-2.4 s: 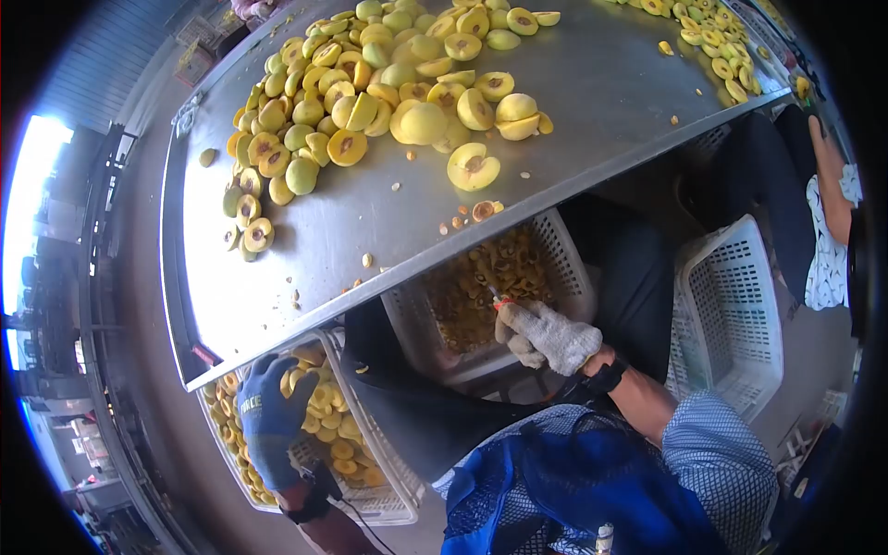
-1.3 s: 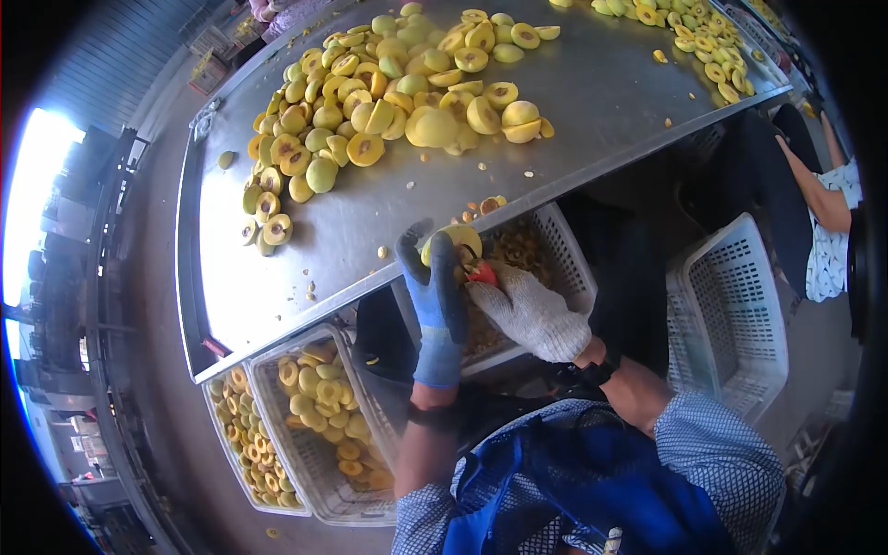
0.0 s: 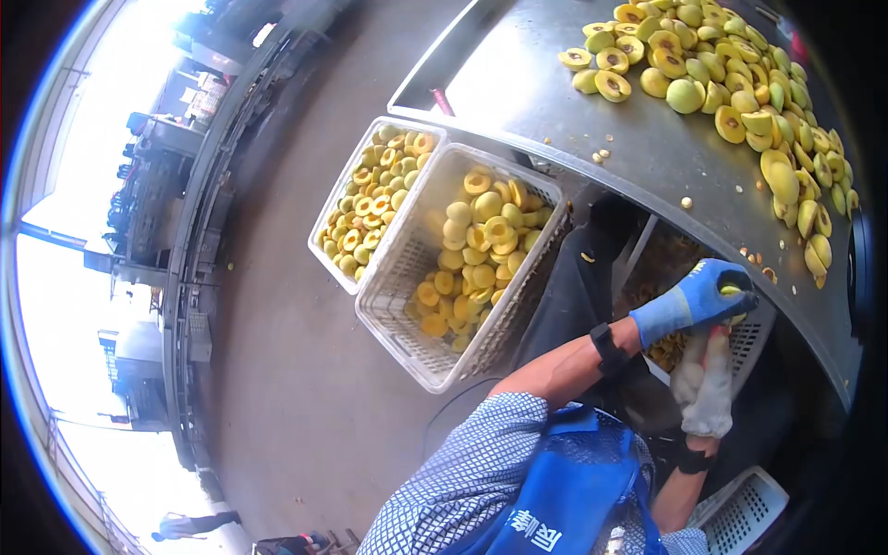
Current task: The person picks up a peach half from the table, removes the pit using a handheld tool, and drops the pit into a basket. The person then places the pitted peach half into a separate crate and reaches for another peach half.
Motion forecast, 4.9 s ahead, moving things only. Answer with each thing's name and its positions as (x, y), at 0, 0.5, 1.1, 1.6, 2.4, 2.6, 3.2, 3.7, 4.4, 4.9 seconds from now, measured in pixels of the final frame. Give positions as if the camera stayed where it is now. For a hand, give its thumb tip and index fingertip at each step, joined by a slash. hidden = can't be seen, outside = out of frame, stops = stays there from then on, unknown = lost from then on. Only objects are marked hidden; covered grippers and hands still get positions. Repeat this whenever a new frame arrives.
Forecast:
red-handled pitting tool: (720, 327) (716, 327) (713, 333) (712, 351) (707, 325) (719, 284) (727, 290) (727, 291) (708, 309) (698, 323)
large yellow peach half: (730, 290) (733, 311) (735, 313) (719, 293) hidden hidden hidden hidden hidden hidden
yellow peach half: (613, 86) (613, 86) (613, 86) (613, 86) (631, 99) (662, 128) (722, 258) (721, 263) (716, 285) (706, 282)
left hand: (751, 302)/(747, 293) (740, 269)/(741, 297) (742, 271)/(741, 298) (714, 242)/(723, 264) (636, 100)/(621, 79) (668, 132)/(661, 110) (723, 248)/(723, 233) (719, 246)/(723, 242) (724, 263)/(724, 273) (695, 236)/(714, 259)
right hand: (721, 336)/(698, 335) (720, 337)/(691, 358) (701, 355)/(696, 341) (705, 360)/(705, 353) (701, 330)/(703, 331) (710, 294)/(709, 289) (719, 299)/(713, 291) (724, 299)/(705, 302) (705, 316)/(684, 319) (705, 335)/(684, 329)

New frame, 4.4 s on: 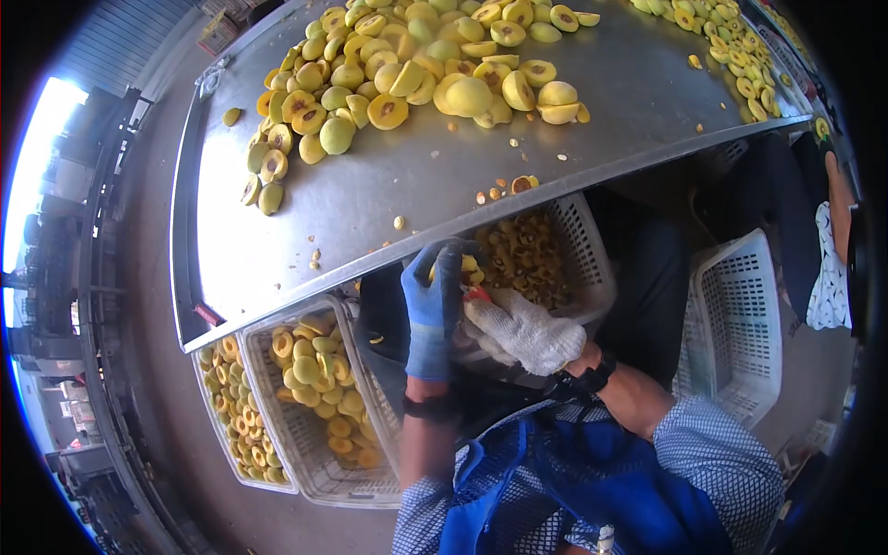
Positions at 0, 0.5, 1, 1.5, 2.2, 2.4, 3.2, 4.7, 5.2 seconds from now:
red-handled pitting tool: (475, 293) (480, 310) (490, 279) (473, 285) (452, 300) (461, 311) (501, 270) (454, 273) (449, 274)
yellow-green peach half: (271, 198) (271, 198) (263, 195) (300, 252) (437, 277) (455, 290) hidden hidden hidden
yellow peach half: (273, 166) (273, 166) (273, 166) (273, 166) (273, 166) (273, 166) (273, 166) (436, 253) (428, 250)
left hand: (450, 246)/(465, 246) (411, 253)/(450, 244) (273, 204)/(255, 197) (293, 251)/(289, 225) (407, 256)/(441, 262) (441, 258)/(461, 275) (294, 308)/(285, 303) (413, 223)/(438, 233) (404, 241)/(412, 229)
right hand: (472, 306)/(467, 319) (493, 313)/(475, 324) (493, 282)/(496, 306) (471, 302)/(480, 302) (445, 323)/(457, 308) (456, 326)/(464, 336) (504, 270)/(506, 299) (445, 292)/(458, 279) (440, 291)/(450, 280)

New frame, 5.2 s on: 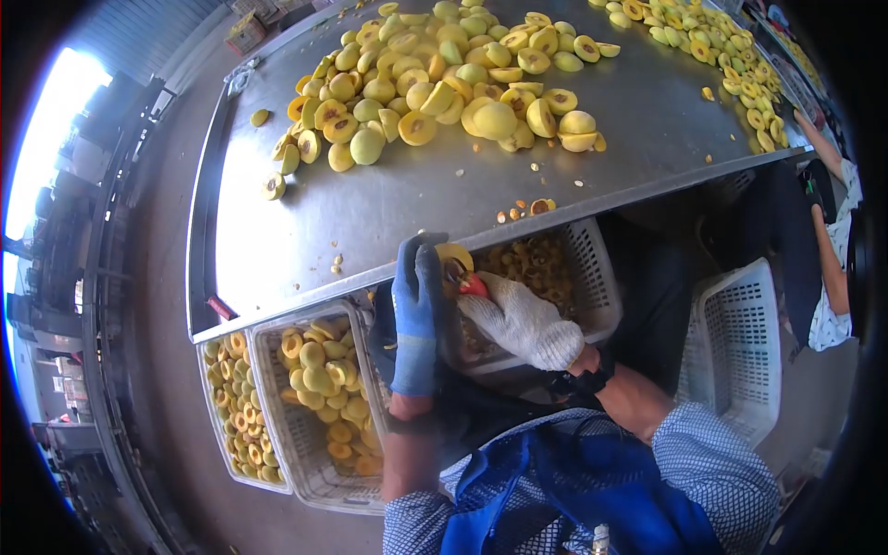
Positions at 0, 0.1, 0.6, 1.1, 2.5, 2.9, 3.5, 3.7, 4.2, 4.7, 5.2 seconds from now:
red-handled pitting tool: (470, 284) (472, 287) (474, 296) (474, 301) (469, 324) (506, 311) (508, 293) (495, 276) (482, 262) (484, 263) (483, 272)
yellow peach half: (452, 261) (455, 263) (458, 269) (460, 276) (475, 298) (399, 324) hidden hidden hidden hidden hidden
pale green peach half: (366, 146) (366, 146) (366, 146) (366, 146) (366, 146) (366, 146) (366, 143) (379, 200) (459, 244) (467, 244) (468, 250)
left hand: (431, 251)/(438, 240) (438, 260)/(436, 246) (436, 263)/(447, 248) (447, 267)/(452, 254) (456, 276)/(486, 280) (380, 298)/(403, 301) (382, 153)/(361, 136) (363, 203)/(366, 177) (431, 247)/(445, 222) (440, 239)/(455, 226) (447, 242)/(462, 229)
right hand: (462, 299)/(470, 291) (464, 302)/(472, 293) (465, 310)/(470, 300) (464, 313)/(475, 309) (477, 326)/(470, 353) (513, 313)/(514, 338) (507, 304)/(506, 319) (492, 292)/(496, 291) (472, 278)/(481, 270) (478, 281)/(479, 274) (483, 295)/(473, 285)

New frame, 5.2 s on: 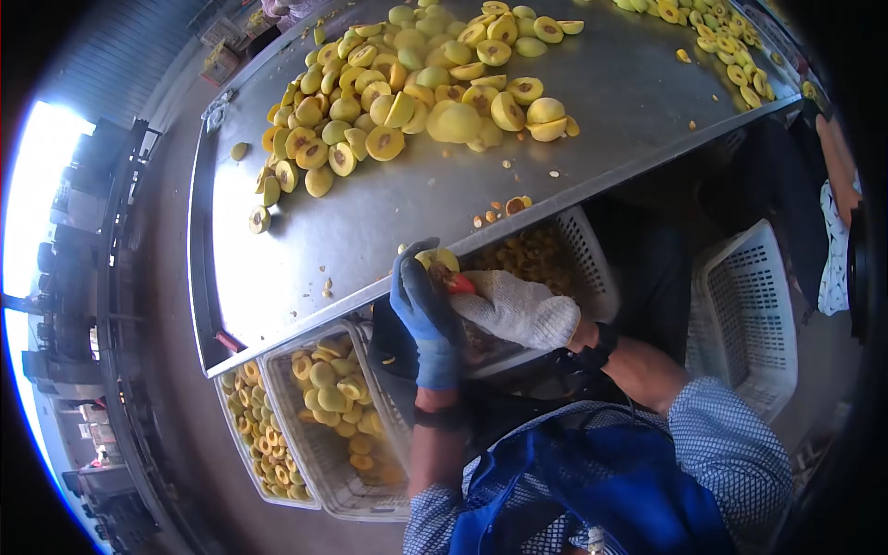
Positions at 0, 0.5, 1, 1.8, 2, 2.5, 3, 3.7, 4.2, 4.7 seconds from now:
red-handled pitting tool: (459, 283) (459, 291) (456, 324) (500, 291) (524, 283) (486, 269) (489, 285) (512, 291) (513, 283) (475, 262)
pale green peach half: (438, 265) (435, 273) (449, 290) hidden hidden hidden hidden hidden hidden hidden
large yellow peach half: (458, 122) (458, 122) (458, 122) (458, 122) (464, 121) (453, 260) (472, 264) hidden hidden hidden
deep yellow peach half: (386, 142) (386, 142) (386, 142) (386, 142) (386, 142) (386, 142) (386, 142) (386, 142) (396, 150) (451, 248)
left hand: (416, 261)/(432, 244) (421, 261)/(446, 252) (445, 275)/(463, 271) (461, 149)/(439, 111) (473, 129)/(454, 103) (420, 254)/(437, 229) (470, 248)/(479, 240) (338, 290)/(317, 272) (401, 153)/(376, 134) (447, 253)/(431, 215)
right hand: (461, 307)/(452, 297) (460, 323)/(453, 319) (467, 322)/(460, 348) (504, 299)/(502, 317) (524, 294)/(518, 306) (479, 290)/(490, 280) (495, 327)/(479, 308) (520, 295)/(520, 322) (517, 300)/(511, 305) (470, 282)/(477, 263)

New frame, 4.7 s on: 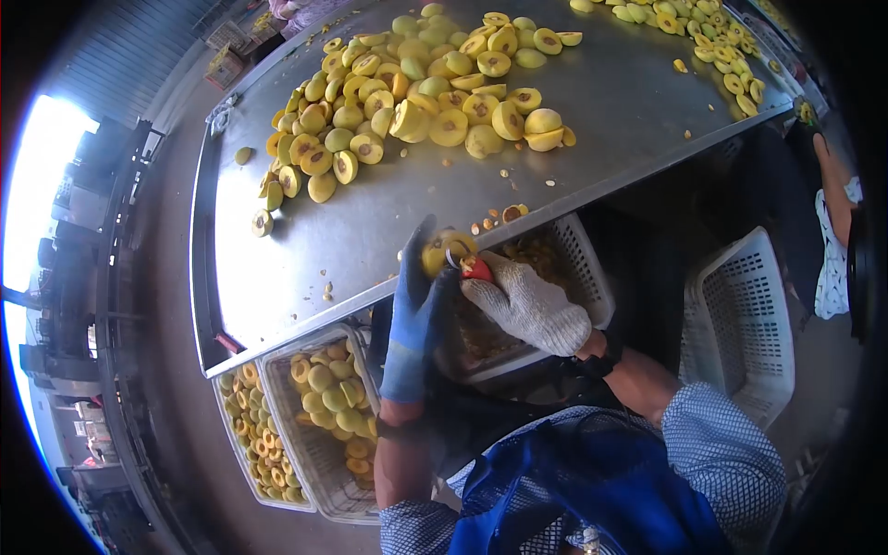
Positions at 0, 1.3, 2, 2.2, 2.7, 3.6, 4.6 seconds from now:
red-handled pitting tool: (472, 266) (483, 272) (471, 277) (468, 282) (467, 288) (485, 320) (510, 293)
deep yellow peach half: (448, 253) (469, 250) (473, 249) (462, 254) (457, 259) (476, 286) hidden
left hand: (445, 257)/(430, 221) (447, 234)/(458, 230) (470, 241)/(474, 228) (461, 257)/(472, 233) (429, 262)/(449, 233) (423, 276)/(479, 265) (252, 356)/(249, 355)
right hand: (466, 286)/(474, 268) (471, 282)/(478, 284) (467, 293)/(471, 307) (467, 290)/(472, 327) (463, 312)/(465, 305) (499, 321)/(481, 331) (512, 297)/(523, 311)

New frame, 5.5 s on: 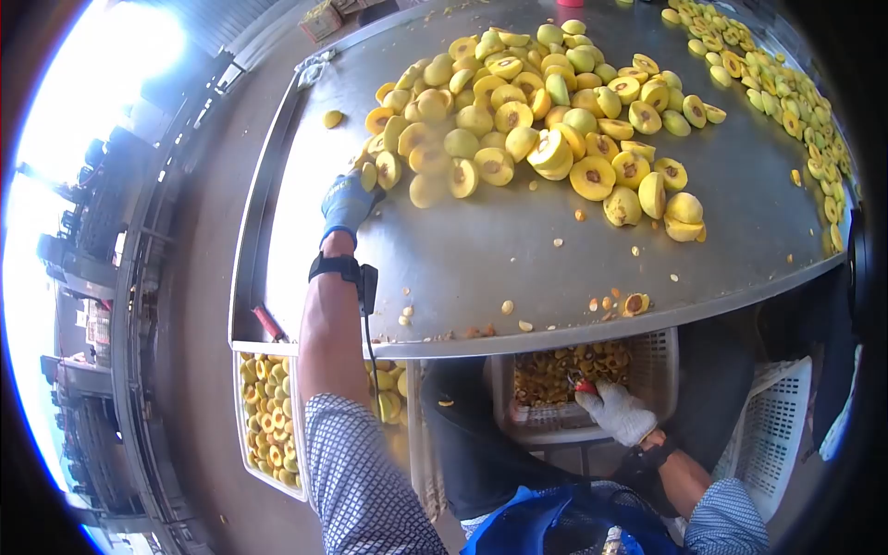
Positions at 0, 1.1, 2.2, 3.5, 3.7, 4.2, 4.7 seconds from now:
red-handled pitting tool: (583, 384) (573, 399) (569, 396) (571, 413) (570, 417) (569, 420) (582, 432)
small green peach half: (368, 175) (569, 412) (573, 391) (578, 398) (578, 398) (582, 405) (572, 409)
left hand: (377, 187)/(358, 174) (523, 381)/(539, 346) (535, 362)/(550, 349) (578, 378)/(581, 375) (576, 377)/(579, 371) (567, 374)/(582, 375) (524, 374)/(571, 369)
right hand: (581, 399)/(593, 391) (569, 418)/(585, 392) (563, 413)/(561, 398) (575, 421)/(562, 436) (578, 422)/(566, 444) (575, 433)/(560, 450) (595, 456)/(577, 437)

